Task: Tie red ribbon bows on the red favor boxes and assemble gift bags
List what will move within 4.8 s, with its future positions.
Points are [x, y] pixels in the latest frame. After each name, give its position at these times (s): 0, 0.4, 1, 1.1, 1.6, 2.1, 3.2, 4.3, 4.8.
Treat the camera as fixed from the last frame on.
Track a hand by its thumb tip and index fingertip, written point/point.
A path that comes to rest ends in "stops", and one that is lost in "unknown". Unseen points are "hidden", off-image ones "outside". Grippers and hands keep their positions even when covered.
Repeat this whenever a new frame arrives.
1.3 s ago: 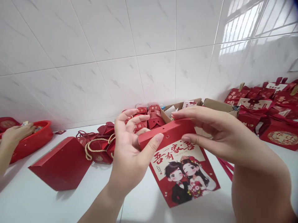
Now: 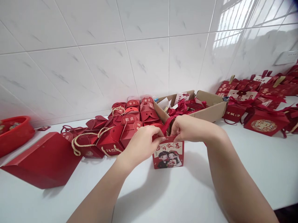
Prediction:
red favor box with cartoon wedding couple: [168, 153] [175, 159] [175, 157] [175, 158] [175, 159] [171, 157] [167, 158] [162, 158] [165, 151]
gold handle strap: hidden hidden hidden hidden hidden [202, 78] [187, 146] [190, 168] [190, 171]
left hand: [163, 137]/[164, 142] [164, 151]/[169, 159] [165, 153]/[168, 162] [165, 153]/[168, 162] [165, 154]/[169, 162] [163, 146]/[167, 153] [165, 142]/[164, 145] [169, 162]/[179, 155] [176, 167]/[182, 171]
right hand: [181, 139]/[178, 144] [186, 118]/[182, 119] [190, 105]/[187, 103] [190, 101]/[189, 98] [189, 107]/[191, 107] [213, 74]/[214, 76] [176, 142]/[167, 138] [194, 166]/[198, 175] [188, 171]/[191, 177]

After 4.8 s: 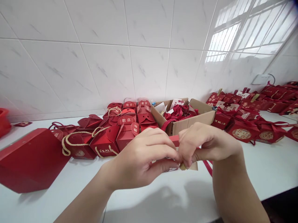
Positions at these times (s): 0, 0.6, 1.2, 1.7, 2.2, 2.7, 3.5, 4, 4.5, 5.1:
red favor box with cartoon wedding couple: [168, 149] [168, 158] [168, 157] [167, 157] [165, 159] [166, 157] [165, 159] [165, 159] [164, 159] [165, 156]
gold handle strap: [189, 165] [186, 162] hidden hidden [170, 145] [190, 165] [179, 156] [179, 157] [178, 157] [176, 145]
left hand: [177, 162]/[183, 166] [173, 152]/[177, 160] [162, 137]/[164, 142] [161, 135]/[165, 140] [161, 136]/[165, 141] [167, 140]/[170, 138] [163, 148]/[160, 150] [162, 147]/[161, 152] [162, 147]/[158, 152] [164, 137]/[161, 140]
right hand: [188, 165]/[190, 171] [183, 157]/[186, 165] [167, 148]/[178, 145] [169, 143]/[178, 145] [175, 142]/[174, 141] [186, 155]/[186, 153] [176, 151]/[177, 153] [176, 154]/[177, 155] [175, 154]/[175, 155] [169, 137]/[167, 139]

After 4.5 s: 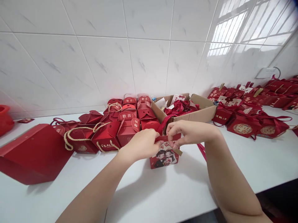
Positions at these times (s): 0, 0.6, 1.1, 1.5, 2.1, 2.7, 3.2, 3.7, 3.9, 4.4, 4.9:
gold handle strap: [177, 151] [175, 140] [174, 139] [173, 139] [172, 149] [166, 148] [168, 151] [167, 136] [168, 135] [171, 128] [168, 123]
left hand: [162, 141]/[158, 146] [164, 132]/[161, 134] [163, 133]/[160, 134] [164, 132]/[161, 134] [165, 136]/[162, 137] [160, 137]/[158, 138] [163, 137]/[160, 140] [161, 136]/[159, 139] [161, 136]/[158, 140] stops
right hand: [175, 148]/[175, 149] [169, 132]/[166, 134] [170, 130]/[168, 131] [169, 129]/[167, 129] [165, 136]/[170, 133] [165, 148]/[169, 138] [162, 146]/[164, 142] [172, 138]/[177, 138] [175, 134]/[181, 135] [184, 126]/[180, 127] [179, 117]/[170, 114]

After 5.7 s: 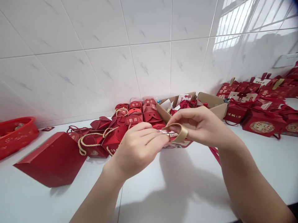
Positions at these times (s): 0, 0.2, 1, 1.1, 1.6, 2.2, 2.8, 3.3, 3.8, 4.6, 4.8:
red favor box with cartoon wedding couple: [173, 138] [168, 135] [167, 139] [168, 139] [166, 138] [167, 151] [167, 145] [166, 143] [166, 142] [177, 165] [183, 180]
gold handle strap: [182, 133] [183, 137] [182, 142] [181, 142] [179, 142] [177, 139] [176, 133] [175, 133] [175, 128] [179, 153] [182, 168]
left hand: [165, 139]/[166, 143] [164, 141]/[167, 145] [160, 140]/[164, 142] [160, 140]/[163, 142] [161, 138]/[162, 143] [160, 137]/[161, 142] [156, 136]/[162, 143] [156, 134]/[163, 140] [156, 131]/[160, 135] [158, 148]/[162, 156] [163, 158]/[164, 167]
right hand: [174, 132]/[170, 130] [176, 136]/[171, 134] [176, 137]/[169, 140] [176, 138]/[168, 142] [178, 143]/[163, 143] [175, 139]/[168, 139] [176, 134]/[165, 135] [174, 132]/[164, 136] [175, 128]/[166, 132] [178, 151]/[165, 150] [176, 166]/[172, 168]

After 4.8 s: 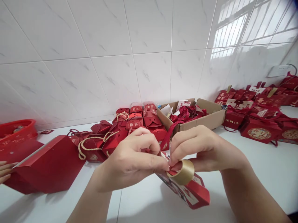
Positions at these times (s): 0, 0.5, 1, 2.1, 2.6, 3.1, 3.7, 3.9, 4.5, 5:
red favor box with cartoon wedding couple: [184, 183] [192, 194] [171, 152] [164, 154] [165, 157] [162, 155] [163, 156] [163, 158] [161, 159] [170, 158]
gold handle strap: [184, 172] [177, 181] [183, 157] [178, 155] [179, 158] [174, 148] [172, 140] [169, 137] [165, 129] [180, 150]
left hand: [165, 162]/[166, 171] [163, 169]/[162, 179] [155, 153]/[158, 161] [152, 150]/[157, 153] [153, 150]/[159, 153] [150, 140]/[155, 143] [155, 140]/[158, 141] [155, 142]/[156, 144] [150, 136]/[151, 137] [171, 156]/[164, 159]
right hand: [178, 170]/[174, 171] [176, 169]/[169, 174] [177, 142]/[164, 138] [167, 150]/[157, 148] [170, 151]/[158, 152] [166, 145]/[159, 146] [168, 142]/[163, 142] [164, 144]/[162, 140] [158, 146]/[158, 137] [181, 162]/[175, 154]

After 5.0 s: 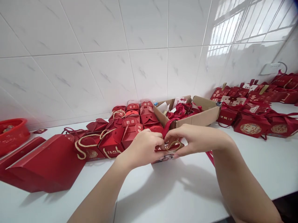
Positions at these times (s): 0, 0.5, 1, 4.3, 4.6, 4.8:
red favor box with cartoon wedding couple: [165, 153] [165, 153] [166, 153] [250, 130] stops
gold handle strap: [175, 146] [173, 144] [175, 143] [261, 112] stops
plain red favor box: [49, 164] [49, 164] [49, 164] hidden hidden [150, 161]
left hand: [166, 152]/[160, 154] [166, 149]/[158, 151] [163, 144]/[160, 147] unknown
right hand: [176, 156]/[170, 149] [174, 153]/[173, 152] [176, 154]/[180, 147] [197, 103]/[195, 102] [176, 113]/[171, 108] [159, 148]/[149, 130]

